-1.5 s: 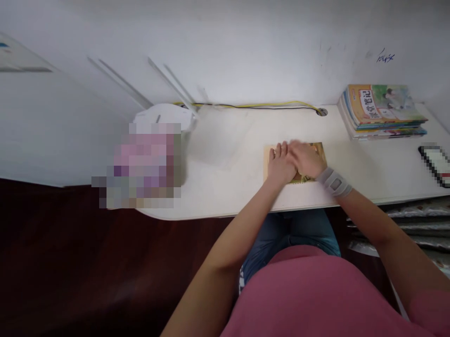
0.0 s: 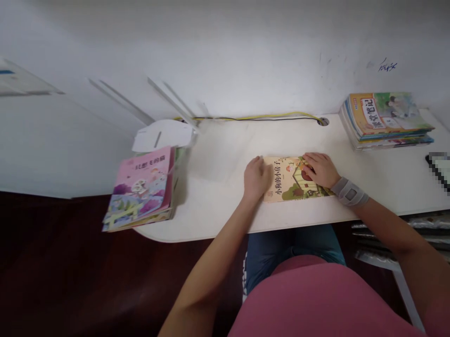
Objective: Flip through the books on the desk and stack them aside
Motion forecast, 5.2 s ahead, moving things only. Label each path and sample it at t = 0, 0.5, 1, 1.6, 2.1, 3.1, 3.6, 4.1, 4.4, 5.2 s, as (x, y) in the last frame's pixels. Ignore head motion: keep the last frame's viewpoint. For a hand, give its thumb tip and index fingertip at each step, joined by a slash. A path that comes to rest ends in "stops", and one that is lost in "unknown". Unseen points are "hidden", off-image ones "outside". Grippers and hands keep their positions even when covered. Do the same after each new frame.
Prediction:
yellow picture book with house cover: (297, 178) (299, 177) (300, 178) (301, 181) (301, 184) (312, 187) (426, 104) (407, 101) (412, 101) (385, 121)
left hand: (269, 166)/(266, 160) (275, 162)/(270, 149) unknown
right hand: (304, 166)/(301, 158) (307, 163)/(304, 154) (312, 153)/(313, 157) (318, 154)/(324, 157) (319, 162)/(319, 160) (322, 162)/(318, 155) (323, 162)/(318, 157) (321, 160)/(318, 157) (323, 160)/(318, 157) (326, 160)/(322, 156)

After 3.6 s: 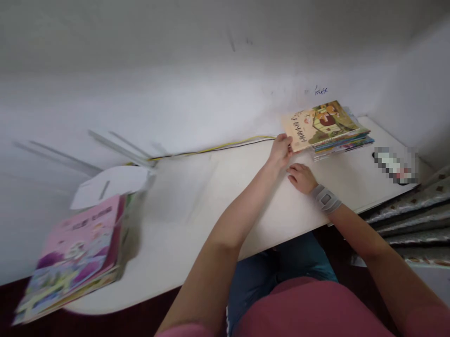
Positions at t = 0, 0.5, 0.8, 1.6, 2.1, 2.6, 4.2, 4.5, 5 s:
yellow picture book with house cover: (319, 124) (330, 123) (331, 124) (324, 127) stops
pink picture book: (74, 251) (74, 251) (74, 251) (74, 251) (74, 251) (74, 251) (74, 251) (49, 258) (32, 265)
clear plastic book cover: hidden hidden hidden (180, 199) (184, 199) (227, 191) (254, 206) (254, 202) (254, 202)
left hand: (294, 138)/(292, 136) (311, 130)/(307, 126) (310, 127)/(303, 125) (189, 209)/(191, 211) (182, 205)/(188, 204) (197, 202)/(194, 180) (224, 213)/(216, 200) (128, 229)/(95, 224) (95, 248)/(91, 244)
right hand: (289, 177)/(285, 173) (287, 176)/(285, 173) (289, 175)/(285, 173) (293, 175)/(290, 171) (285, 180)/(283, 169) (288, 181)/(281, 163) (297, 191)/(297, 178) stops

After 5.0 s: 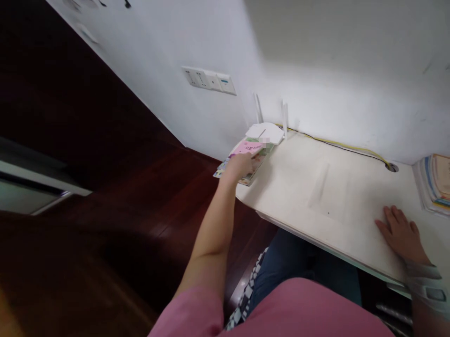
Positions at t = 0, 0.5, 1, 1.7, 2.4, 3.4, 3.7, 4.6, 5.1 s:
pink picture book: (243, 153) (293, 170) (353, 189) (331, 188) (331, 187) (336, 182) (350, 188) (361, 189) (352, 191)
right hand: (379, 221)/(385, 210) (379, 221)/(384, 209) (378, 220)/(383, 208) (377, 219)/(384, 205) (338, 221)/(338, 208) (337, 221)/(338, 208) (375, 222)/(371, 203) (394, 220)/(396, 212) (389, 215)/(386, 207)

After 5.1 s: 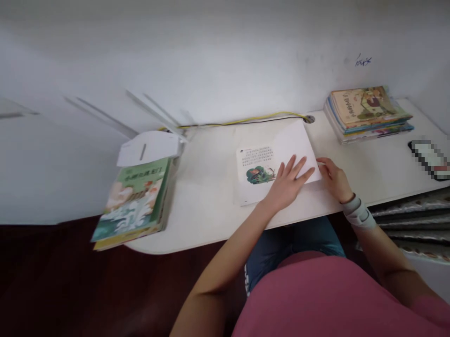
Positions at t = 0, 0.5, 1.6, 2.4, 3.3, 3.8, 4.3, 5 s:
pink picture book: (277, 167) (273, 168) (274, 177) (276, 177) (276, 179) (275, 187) (279, 177) (279, 174)
clear plastic book cover: (288, 173) (310, 165) (315, 171) (315, 169) (315, 170) (312, 171) (317, 169) (323, 166)
left hand: (299, 183)/(312, 170) (302, 186)/(309, 179) (307, 191)/(315, 184) (314, 196)/(323, 187) (307, 162)/(305, 150) (304, 167)/(301, 153) (309, 171)/(302, 148) (305, 197)/(301, 173)
right hand: (319, 168)/(315, 161) (319, 176)/(319, 164) (325, 174)/(320, 160) (321, 175)/(317, 166) (321, 174)/(317, 164) (320, 175)/(316, 163) (323, 177)/(321, 159) (329, 184)/(327, 167)

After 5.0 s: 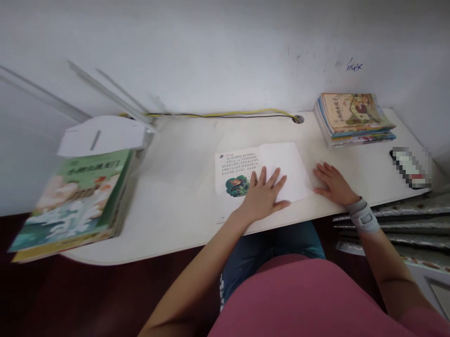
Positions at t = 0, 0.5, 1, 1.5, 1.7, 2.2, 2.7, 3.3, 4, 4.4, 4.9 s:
pink picture book: (262, 178) (264, 179) (265, 177) (269, 175) (271, 175) (274, 174) (276, 170) (270, 174) (276, 174) stops
clear plastic book cover: (308, 171) (308, 172) (308, 173) (309, 172) (309, 172) (310, 173) (309, 172) (275, 172) (276, 171) stops
left hand: (288, 203)/(285, 177) (289, 201)/(288, 178) (292, 200)/(290, 177) (298, 198)/(295, 175) (300, 199)/(297, 175) (305, 197)/(300, 174) (255, 174)/(245, 159) (240, 185)/(229, 168) (238, 184)/(234, 172) stops
right hand: (314, 190)/(312, 172) (313, 191)/(312, 171) (313, 191)/(310, 174) (312, 192)/(309, 174) (312, 192)/(309, 174) (312, 192)/(309, 174) (314, 190)/(311, 174) (287, 194)/(287, 179) (296, 191)/(296, 177) (298, 191)/(297, 177) (301, 191)/(299, 177)

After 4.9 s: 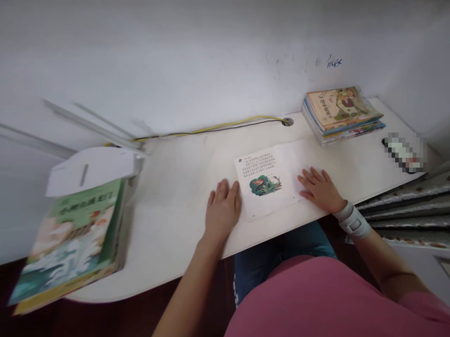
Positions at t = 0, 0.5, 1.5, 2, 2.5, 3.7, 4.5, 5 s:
pink picture book: (277, 179) (276, 179) (280, 178) (279, 178) (279, 177) (282, 180) (289, 178) (286, 180)
clear plastic book cover: (276, 180) (272, 184) (240, 200) (213, 209) (213, 209) (213, 209) (214, 211) (204, 220)
left hand: (237, 196)/(236, 184) (238, 195)/(237, 183) (228, 196)/(215, 182) (251, 194)/(244, 182) (240, 178)/(248, 173) (255, 190)/(248, 177) (248, 200)/(236, 187) (260, 204)/(248, 185)
right hand: (301, 192)/(298, 178) (283, 191)/(282, 176) (289, 188)/(286, 178) (271, 205)/(270, 190) (266, 212)/(269, 183) (291, 192)/(292, 177) (266, 192)/(258, 182) (259, 188)/(252, 174)

